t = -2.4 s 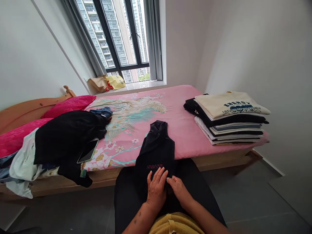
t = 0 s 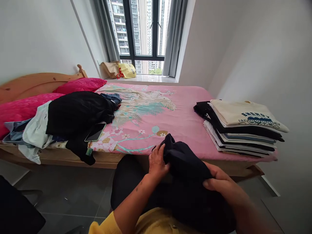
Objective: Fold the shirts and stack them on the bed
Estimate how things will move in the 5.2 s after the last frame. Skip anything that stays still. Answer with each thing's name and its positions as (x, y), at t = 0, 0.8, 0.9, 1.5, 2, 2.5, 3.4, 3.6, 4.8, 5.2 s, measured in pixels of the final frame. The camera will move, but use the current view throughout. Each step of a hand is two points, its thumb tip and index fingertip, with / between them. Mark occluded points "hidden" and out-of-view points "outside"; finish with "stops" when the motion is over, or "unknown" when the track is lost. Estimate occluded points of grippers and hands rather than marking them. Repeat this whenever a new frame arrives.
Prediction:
black garment with round green logo: (193, 182) (192, 183) (192, 183) (193, 185) (195, 190) (187, 195) (162, 154) (156, 142) (154, 142) (165, 135)
left hand: (166, 162)/(163, 146) (142, 160)/(147, 159) (142, 160)/(148, 161) (150, 159)/(147, 161) (165, 173)/(171, 171) (160, 174)/(159, 177) (142, 127)/(138, 131) (147, 126)/(144, 125) (143, 134)/(142, 131) (145, 140)/(147, 128)
right hand: (207, 184)/(192, 161) (230, 188)/(216, 166) (229, 189)/(215, 166) (220, 185)/(198, 160) (216, 186)/(191, 175) (216, 187)/(193, 181) (196, 126)/(195, 118) (189, 124)/(188, 123) (171, 129)/(172, 129) (176, 114)/(175, 113)

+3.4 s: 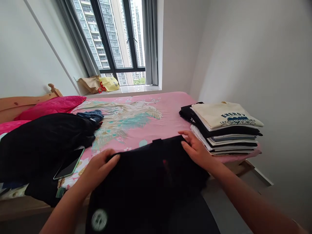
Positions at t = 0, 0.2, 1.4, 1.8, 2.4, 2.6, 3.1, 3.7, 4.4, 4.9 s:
black garment with round green logo: (149, 182) (145, 160) (143, 161) (150, 156) (155, 148) (145, 114) (152, 150) (152, 150) (140, 152) (156, 147)
left hand: (121, 154)/(118, 159) (132, 145)/(130, 144) (130, 154)/(129, 149) (131, 164)/(132, 148) (132, 178)/(136, 171) (104, 142)/(108, 138) (116, 171)/(114, 165) (119, 153)/(118, 155) (106, 155)/(105, 155) (152, 134)/(147, 129)
right hand: (181, 140)/(179, 132) (177, 135)/(176, 133) (160, 143)/(161, 142) (156, 133)/(156, 131) (160, 113)/(158, 110) (173, 104)/(172, 102) (189, 146)/(189, 146) (181, 145)/(185, 151) (183, 145)/(185, 148) (185, 145)/(186, 147)

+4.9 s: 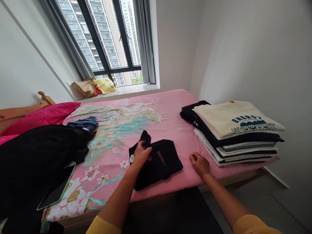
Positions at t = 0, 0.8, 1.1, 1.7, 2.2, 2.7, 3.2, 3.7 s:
black garment with round green logo: (156, 162) (159, 162) (159, 163) (157, 163) (158, 164) (196, 129) (244, 100) (227, 109)
left hand: (151, 147)/(145, 141) (149, 161)/(148, 152) (152, 158)/(157, 149) (168, 156)/(175, 153) (167, 154)/(169, 153) (194, 118)/(192, 119) (250, 77)/(244, 80) (234, 93)/(230, 88)
right hand: (190, 155)/(191, 157) (191, 155)/(192, 157) (190, 154)/(191, 158) (193, 152)/(192, 155) (194, 151)/(193, 153) (196, 151)/(195, 153) (198, 149)/(197, 151) unknown

